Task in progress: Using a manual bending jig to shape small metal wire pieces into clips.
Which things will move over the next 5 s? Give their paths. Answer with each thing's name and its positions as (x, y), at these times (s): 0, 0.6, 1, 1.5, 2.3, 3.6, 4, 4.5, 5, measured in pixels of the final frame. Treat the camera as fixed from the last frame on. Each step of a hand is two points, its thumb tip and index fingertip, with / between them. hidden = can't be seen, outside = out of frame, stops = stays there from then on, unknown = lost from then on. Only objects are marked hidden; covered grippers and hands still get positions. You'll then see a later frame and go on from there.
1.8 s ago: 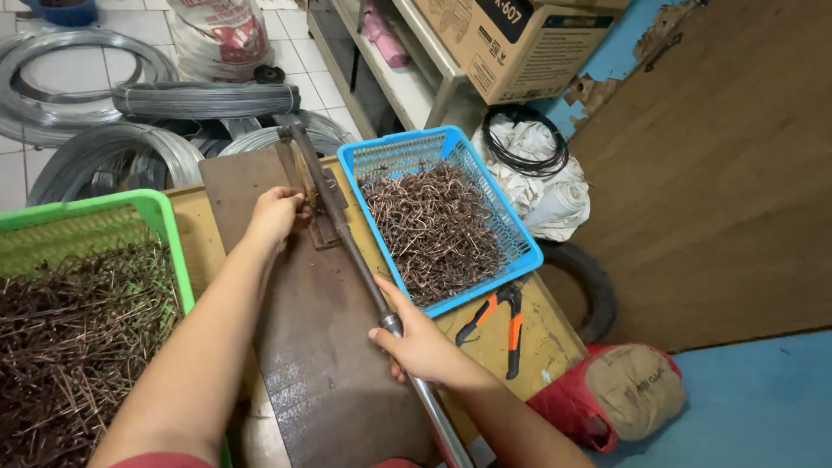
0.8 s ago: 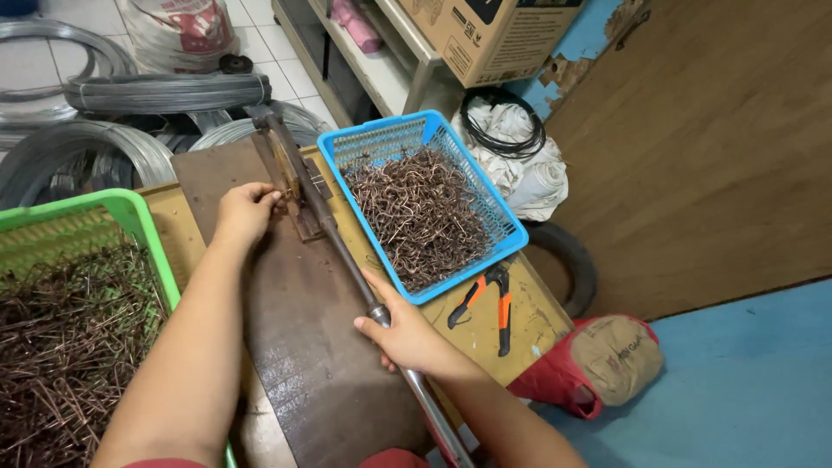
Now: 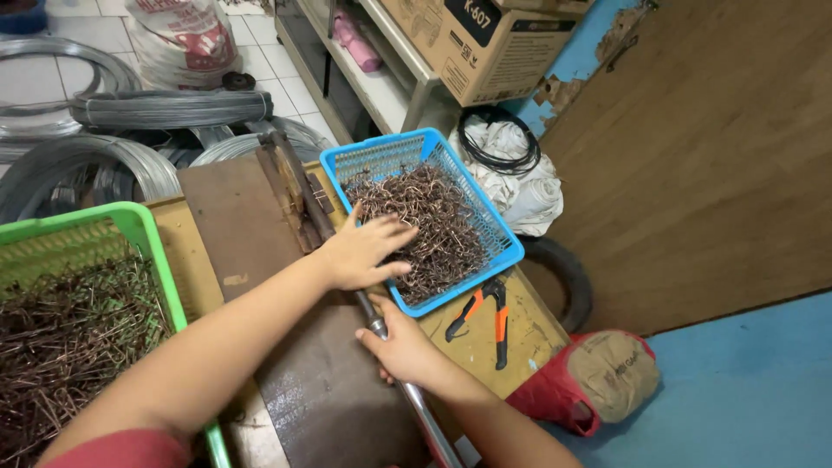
steel lever handle of bending jig: (369, 311) (366, 308) (362, 309) (362, 310) (362, 318) (363, 310) (366, 323) (372, 287) (379, 282)
copper wire clip: (307, 199) (307, 199) (307, 199) (307, 199) (307, 199) hidden (288, 206) (288, 218) (291, 219)
left hand: (411, 270)/(420, 227) (408, 293)/(421, 253) (407, 295)/(417, 254) (404, 289)/(419, 245) (418, 296)/(423, 249) (327, 224)/(323, 214) (275, 210)/(281, 204) (279, 219)/(277, 214) (283, 222)/(283, 216)
right hand: (359, 331)/(368, 294) (350, 343)/(361, 325) (363, 335)/(360, 330) (366, 334)/(359, 330) (364, 339)/(355, 336) (364, 333)/(357, 326) (351, 339)/(370, 296) (373, 316)/(376, 257) (375, 310)/(378, 251)

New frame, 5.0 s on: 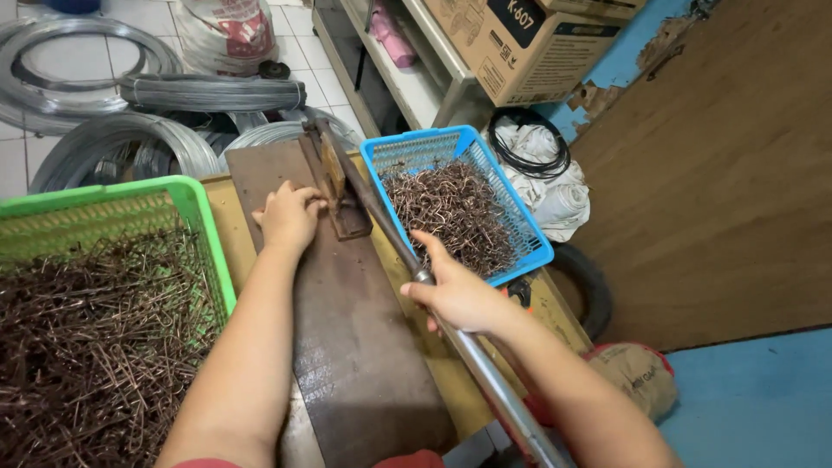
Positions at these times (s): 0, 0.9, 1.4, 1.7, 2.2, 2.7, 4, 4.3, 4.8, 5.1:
steel lever handle of bending jig: (415, 265) (403, 307) stops
copper wire clip: (328, 202) (402, 114) hidden hidden hidden hidden hidden hidden hidden hidden
left hand: (320, 204)/(320, 199) (326, 136)/(318, 126) (232, 203)/(206, 174) (216, 269)/(173, 226) (217, 302)/(193, 275) (180, 333)/(180, 289) (120, 319)/(136, 269) (149, 270)/(137, 242) (166, 324)/(190, 308) (163, 328)/(168, 317)
right hand: (410, 291)/(415, 236) (395, 323)/(395, 284) (395, 321)/(397, 271) stops

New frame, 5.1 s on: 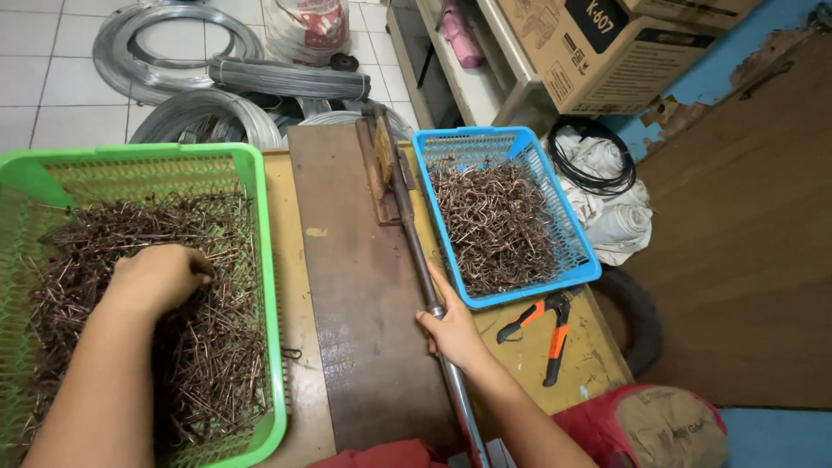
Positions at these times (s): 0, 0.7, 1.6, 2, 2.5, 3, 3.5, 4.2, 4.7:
steel lever handle of bending jig: (432, 299) (441, 288) (441, 276) (441, 277) (436, 282) (435, 284) (435, 286) stops
copper wire clip: hidden (327, 200) (368, 184) (382, 175) (385, 175) (388, 175) (389, 176) (398, 171) (398, 171)
left hand: (206, 281)/(212, 272) (309, 199)/(300, 197) (365, 174)/(358, 178) (376, 171)/(367, 175) (378, 171)/(368, 175) (379, 172)/(371, 175) (379, 174)/(371, 177) (478, 287)/(495, 245) (480, 290)/(496, 250)
right hand: (418, 315)/(427, 259) (427, 303)/(435, 256) (426, 291)/(433, 242) (425, 289)/(433, 240) (419, 294)/(425, 249) (422, 300)/(428, 257) (421, 300)/(426, 255) (417, 297)/(423, 303) (415, 306)/(418, 302)

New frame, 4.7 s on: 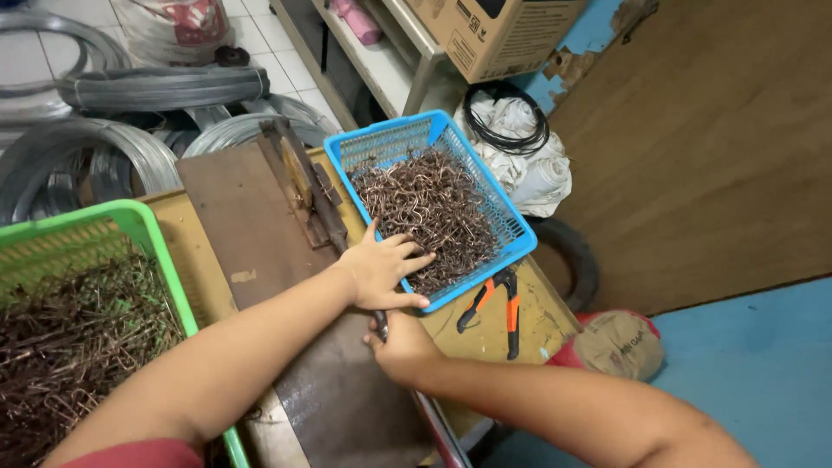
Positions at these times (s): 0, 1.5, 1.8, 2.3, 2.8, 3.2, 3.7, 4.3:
steel lever handle of bending jig: (377, 312) (378, 313) (377, 311) (380, 323) (380, 321) (378, 322) (378, 319) (389, 288)
copper wire clip: (312, 195) (312, 195) (312, 195) (299, 202) (300, 202) (294, 203) (293, 204) (291, 219)
left hand: (429, 306)/(436, 255) (432, 300)/(439, 244) (302, 208)/(294, 197) (284, 200)/(276, 201) (285, 201)/(278, 201) (278, 202)/(268, 206) (279, 203)/(272, 201) (284, 221)/(284, 220)
right hand: (368, 335)/(370, 329) (379, 331)/(375, 332) (379, 331)/(376, 330) (366, 334)/(375, 289) (363, 345)/(380, 296) (361, 343)/(380, 296) (368, 344)/(380, 292) (382, 315)/(391, 252)

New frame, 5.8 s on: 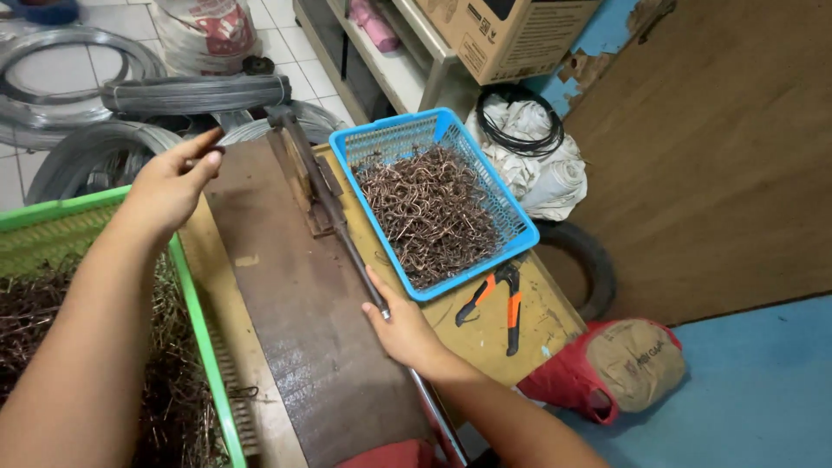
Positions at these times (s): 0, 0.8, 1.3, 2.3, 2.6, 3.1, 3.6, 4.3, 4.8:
steel lever handle of bending jig: (380, 302) (377, 304) (380, 302) (376, 307) (379, 304) (380, 305) (381, 294) (378, 268) (379, 289)
copper wire clip: hidden hidden hidden hidden hidden hidden (226, 225) (294, 192) (309, 182)
left hand: (218, 156)/(221, 128) (196, 344)/(141, 322) (152, 345)/(150, 332) (65, 326)/(64, 318) (101, 343)/(87, 332) (125, 332)/(120, 318) (208, 238)/(202, 225) (290, 192)/(289, 186) (300, 186)/(293, 181)
right hand: (367, 306)/(366, 265) (365, 310)/(364, 269) (365, 308)/(365, 264) (363, 312)/(362, 270) (365, 312)/(363, 273) (366, 312)/(365, 271) (365, 316)/(382, 259) (362, 293)/(384, 227) (362, 306)/(378, 247)

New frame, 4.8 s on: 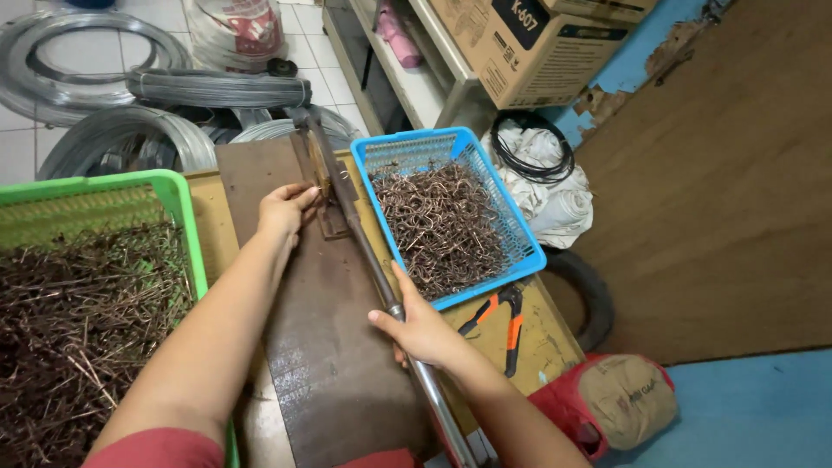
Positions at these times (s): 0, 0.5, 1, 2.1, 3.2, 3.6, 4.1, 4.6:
left hand: (318, 189)/(311, 184) (317, 190)/(313, 182) (321, 190)/(316, 184) (426, 291)/(442, 239) (429, 293)/(439, 245) (430, 291)/(441, 239) (396, 245)/(396, 209) (310, 193)/(308, 193)
right hand: (372, 316)/(393, 258) (378, 319)/(394, 269) (372, 321)/(390, 274) (371, 316)/(379, 300) (369, 327)/(382, 319) (369, 324)/(383, 317) (367, 327)/(381, 319) (363, 328)/(382, 301)

